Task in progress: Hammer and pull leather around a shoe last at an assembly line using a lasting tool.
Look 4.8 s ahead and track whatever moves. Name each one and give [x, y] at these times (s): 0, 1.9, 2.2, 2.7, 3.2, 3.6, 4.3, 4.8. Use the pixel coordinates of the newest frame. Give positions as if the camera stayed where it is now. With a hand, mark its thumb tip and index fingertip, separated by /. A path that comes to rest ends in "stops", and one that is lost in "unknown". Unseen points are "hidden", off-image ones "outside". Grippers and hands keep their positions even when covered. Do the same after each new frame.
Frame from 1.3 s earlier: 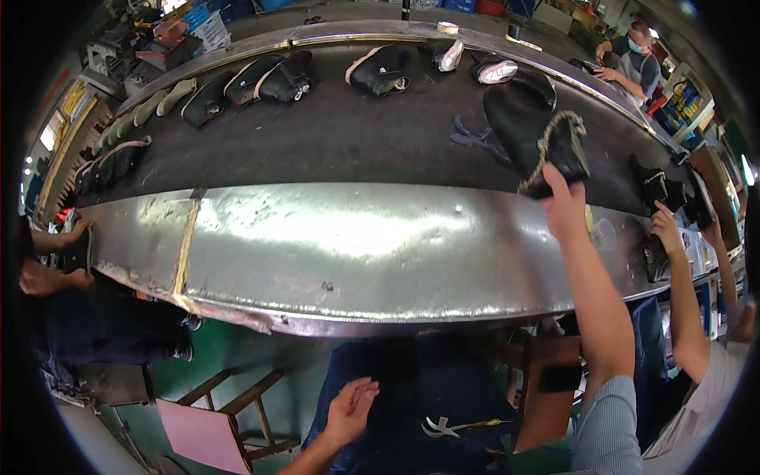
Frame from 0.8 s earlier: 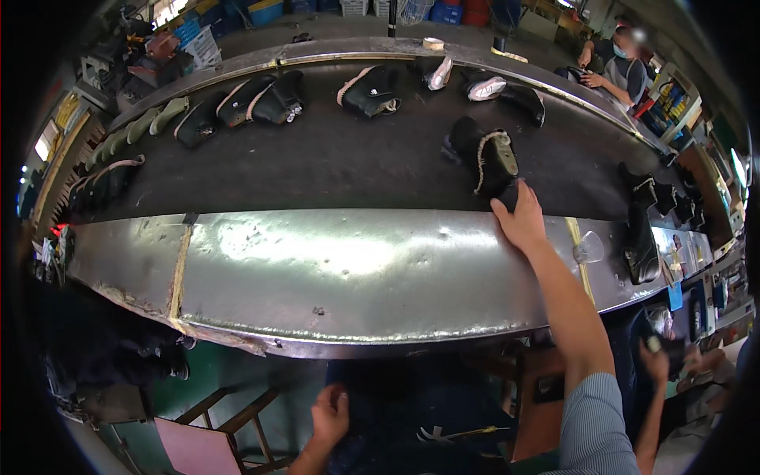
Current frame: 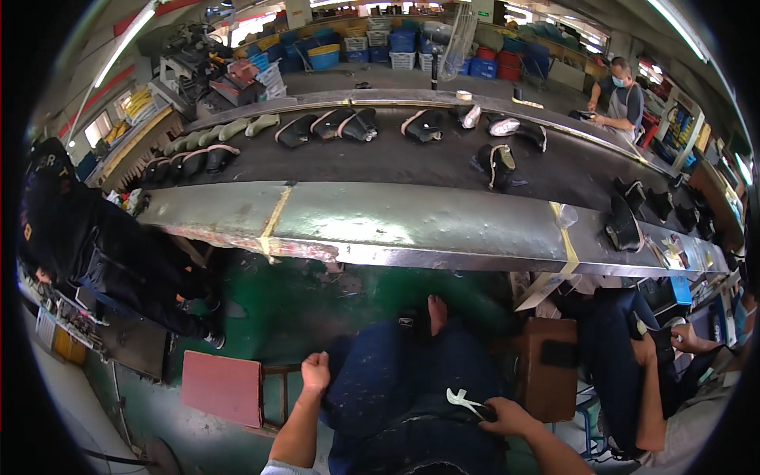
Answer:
metal lasting pliers: [471, 405] [492, 249] [502, 242] [451, 351] [450, 386] [441, 367] [446, 347] [454, 360]
black boot with pink serrated edge: [359, 125] [372, 125] [385, 177] [424, 349] [420, 379] [419, 377] [427, 373] [426, 377]
left hand: [323, 356]/[327, 363] [342, 132]/[343, 136] [324, 190]/[337, 191] [420, 332]/[418, 307] [422, 362]/[420, 332] [417, 353]/[419, 333] [427, 353]/[428, 337] [408, 390]/[412, 358]
right hand: [479, 425]/[485, 406] [504, 275]/[508, 251] [493, 266]/[492, 258] [430, 386]/[441, 366] [456, 414]/[450, 407] [449, 390]/[449, 383] [449, 371]/[458, 373] [445, 389]/[448, 378]

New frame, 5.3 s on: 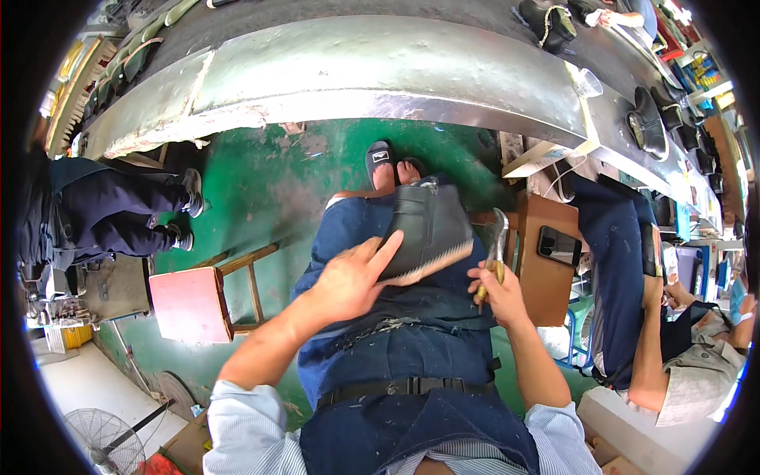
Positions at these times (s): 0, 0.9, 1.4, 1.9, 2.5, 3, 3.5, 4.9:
metal lasting pliers: [495, 253] [483, 271] [486, 282] [479, 293] [466, 283] [444, 277] [449, 242] [430, 241]
black boot with pink serrated edge: [425, 235] [408, 268] [402, 255] [442, 258] [448, 263] [427, 253] [426, 247] [421, 246]
left hand: [385, 290]/[388, 231] [365, 297]/[377, 243] [420, 255]/[416, 205] [417, 240]/[425, 231] [423, 258]/[425, 241] [413, 252]/[405, 231] [423, 254]/[395, 219] [421, 248]/[390, 220]
right hand: [481, 269]/[478, 264] [489, 311]/[481, 304] [484, 300]/[477, 292] [486, 323]/[480, 308] [488, 305]/[489, 277] [447, 300]/[451, 292] [465, 254]/[464, 230] [449, 250]/[458, 251]

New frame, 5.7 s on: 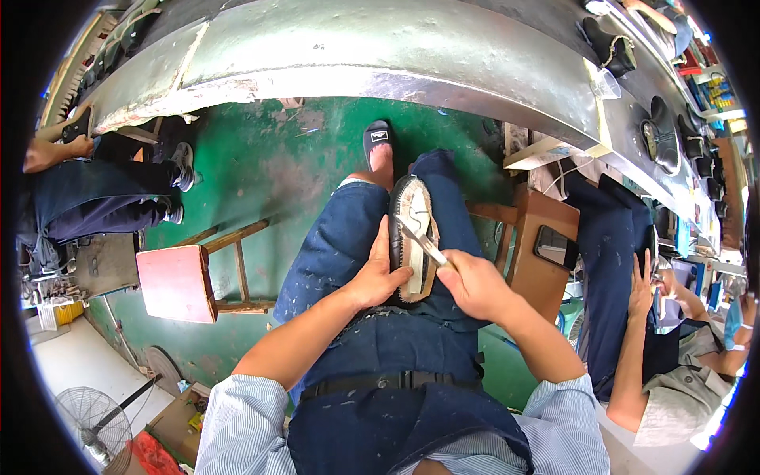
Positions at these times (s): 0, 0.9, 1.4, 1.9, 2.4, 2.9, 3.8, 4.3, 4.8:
metal lasting pliers: [424, 242] [464, 209] [454, 238] [462, 277] [442, 280] [435, 270] [431, 276] [432, 242] [437, 212]
black boot with pink serrated edge: [412, 240] [415, 259] [387, 252] [408, 256] [417, 252] [415, 259] [405, 249] stops
left hand: [412, 270]/[382, 217] [409, 262]/[401, 234] [378, 244]/[388, 232] [412, 274]/[384, 227] [420, 283]/[383, 235] [415, 291]/[386, 243] [383, 240]/[379, 230] [396, 248]/[384, 222] [406, 258]/[407, 225]
right hand: [439, 271]/[447, 271] [440, 237]/[440, 231] [409, 274]/[422, 244] [456, 311]/[453, 294] [467, 308]/[461, 274] [456, 295]/[468, 286] [457, 300]/[455, 283] [454, 265]/[451, 242] [449, 242]/[455, 246]

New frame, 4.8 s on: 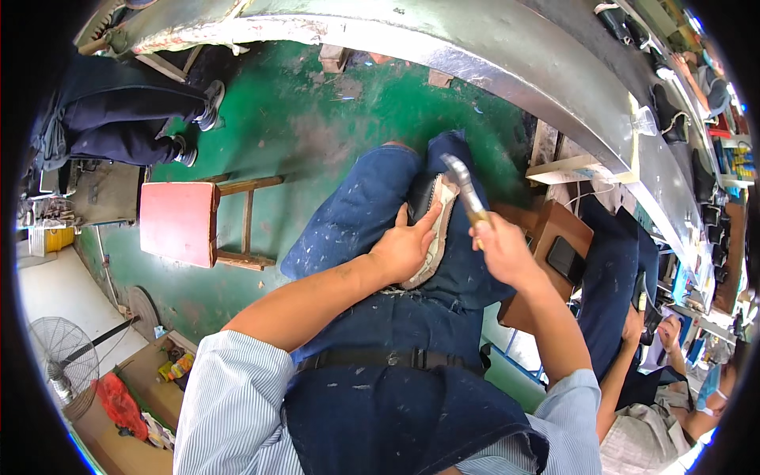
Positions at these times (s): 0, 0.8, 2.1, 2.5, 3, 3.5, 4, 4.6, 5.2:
metal lasting pliers: [468, 196] [454, 245] [510, 324] stops
black boot with pink serrated edge: [430, 229] [432, 235] [437, 195] [422, 197] [432, 198] [466, 204] outside outside outside
left hand: [426, 237]/[432, 205] [417, 257]/[401, 213] [396, 261]/[411, 182] [407, 257]/[393, 182] [401, 269]/[398, 188] [380, 322]/[412, 199] [367, 7]/[362, 3] outside [375, 6]/outside
right hand: [474, 228]/[477, 233] [461, 273]/[463, 271] [439, 269]/[462, 203] [427, 261]/[450, 202] [427, 260]/[454, 205] [427, 283]/[467, 198] [517, 126]/[532, 95] outside outside/[587, 1]

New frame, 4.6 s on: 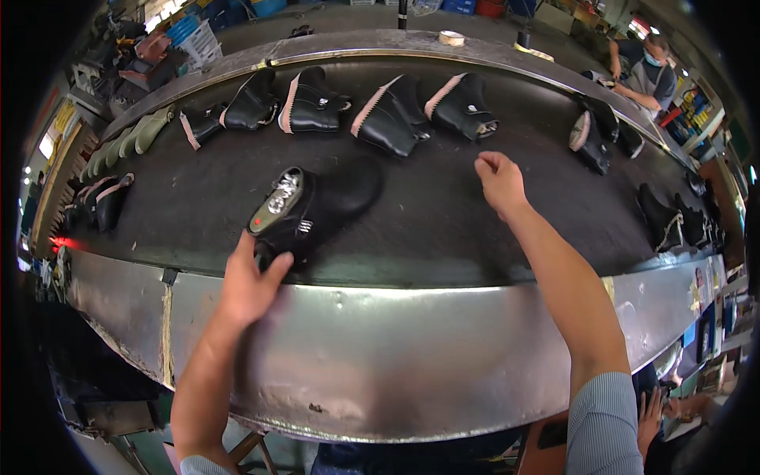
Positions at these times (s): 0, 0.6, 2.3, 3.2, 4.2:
black boot with pink serrated edge: [311, 208] [426, 440] stops
black boot with pink serrated edge: [461, 109] [511, 170] outside outside outside
left hand: [288, 268]/[269, 234] [295, 372]/[284, 340] outside [429, 465]/[401, 443] outside
right hand: [476, 162]/[480, 159] [552, 166]/[543, 174] outside outside outside

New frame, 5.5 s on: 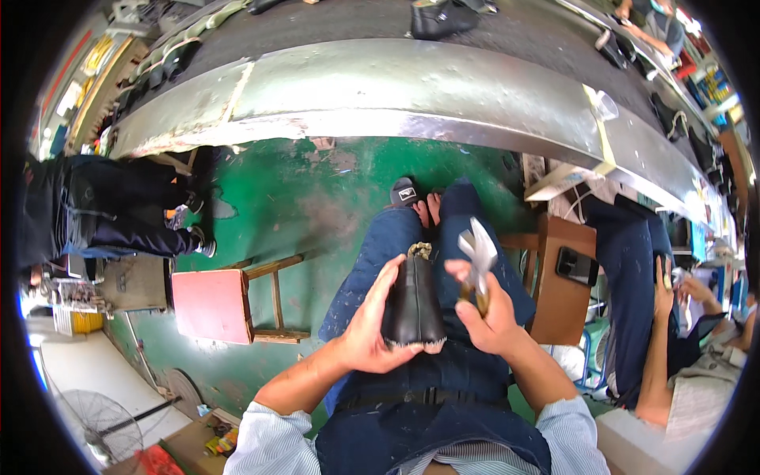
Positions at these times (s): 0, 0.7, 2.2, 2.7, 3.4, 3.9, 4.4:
metal lasting pliers: [479, 264] [475, 227] [465, 294] [462, 304] [487, 282] [472, 275] [466, 286]
black boot with pink serrated edge: [414, 299] [437, 276] [445, 277] [445, 275] [452, 266] [453, 264] [446, 276]
left hand: [420, 344]/[398, 266] [436, 305]/[420, 251] [438, 307]/[420, 264] [443, 308]/[421, 264] [453, 308]/[428, 265] [460, 307]/[423, 265] [446, 302]/[418, 271]
right hand: [458, 306]/[459, 272] [455, 264]/[465, 240] [497, 310]/[486, 281] [480, 328]/[471, 307] [502, 306]/[497, 293] [493, 297]/[511, 292] [479, 302]/[481, 295]

